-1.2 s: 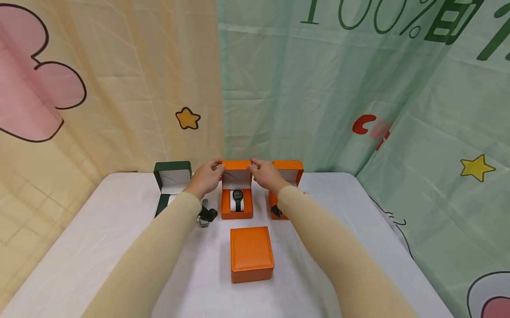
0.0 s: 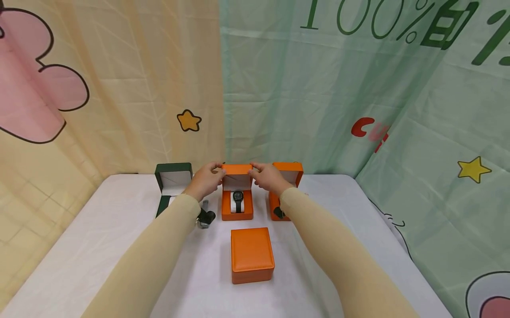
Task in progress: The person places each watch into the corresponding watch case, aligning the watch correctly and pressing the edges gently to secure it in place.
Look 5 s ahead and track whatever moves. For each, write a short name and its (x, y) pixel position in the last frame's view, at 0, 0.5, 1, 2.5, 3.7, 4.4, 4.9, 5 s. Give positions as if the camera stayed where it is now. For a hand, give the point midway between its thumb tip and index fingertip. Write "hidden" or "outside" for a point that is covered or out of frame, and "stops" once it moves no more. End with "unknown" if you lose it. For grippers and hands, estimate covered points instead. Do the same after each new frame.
left hand: (222, 168) (223, 170) (223, 172) (223, 181) (223, 187) (223, 191) stops
right hand: (246, 166) (246, 168) (246, 170) (246, 179) (245, 186) (246, 189) stops

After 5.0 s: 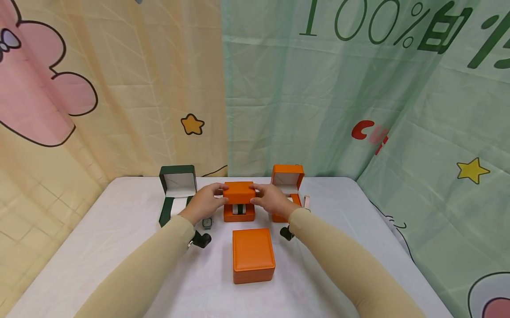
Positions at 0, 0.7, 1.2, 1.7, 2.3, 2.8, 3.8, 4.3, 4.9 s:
left hand: (226, 194) (226, 198) (226, 199) (226, 201) (227, 205) (227, 206) (196, 198) (172, 208) (174, 207)
right hand: (247, 194) (247, 197) (247, 199) (247, 202) (247, 206) (248, 207) (246, 204) (214, 207) (206, 220)

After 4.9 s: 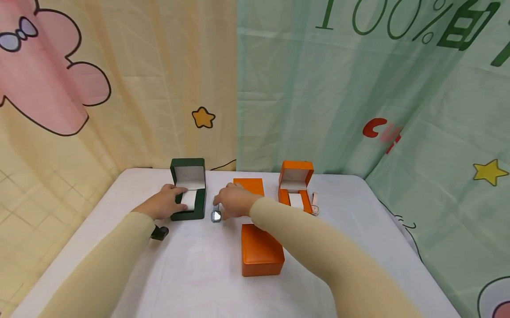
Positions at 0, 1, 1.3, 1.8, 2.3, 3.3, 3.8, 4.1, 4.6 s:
white watch cushion: (189, 200) (188, 200) (188, 200) (188, 199) (188, 200) (188, 199) (187, 191) (193, 187) (211, 185)
light blue square-faced watch: (216, 215) (215, 215) (214, 216) (213, 217) (212, 216) (215, 208) (221, 195) (227, 189) (236, 187)
left hand: (184, 200) (184, 200) (184, 200) (183, 202) (183, 202) (183, 201) (182, 194) (187, 189) (206, 186)
right hand: (215, 214) (215, 218) (213, 218) (213, 219) (212, 220) (214, 211) (217, 200) (224, 193) (233, 190)

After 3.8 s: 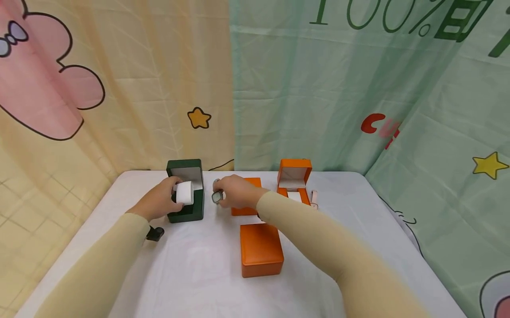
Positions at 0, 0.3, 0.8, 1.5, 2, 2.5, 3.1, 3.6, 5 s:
white watch cushion: (184, 193) (190, 188) (208, 185) (227, 187) (232, 187) (235, 187) (235, 190) (237, 191) (240, 189)
light blue square-faced watch: (218, 196) (223, 189) (233, 187) (241, 191) (245, 191) stops
left hand: (179, 196) (184, 190) (203, 187) (224, 189) (229, 188) (230, 188) stops
right hand: (215, 201) (221, 194) (230, 191) (238, 195) (243, 194) (244, 192) (245, 190) stops

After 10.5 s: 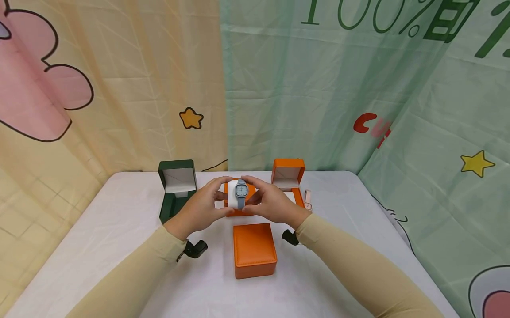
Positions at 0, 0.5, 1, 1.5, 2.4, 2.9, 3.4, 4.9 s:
right hand: (239, 194) (237, 197) (236, 197) (235, 197) (235, 198) (234, 198) (235, 197) (229, 198)

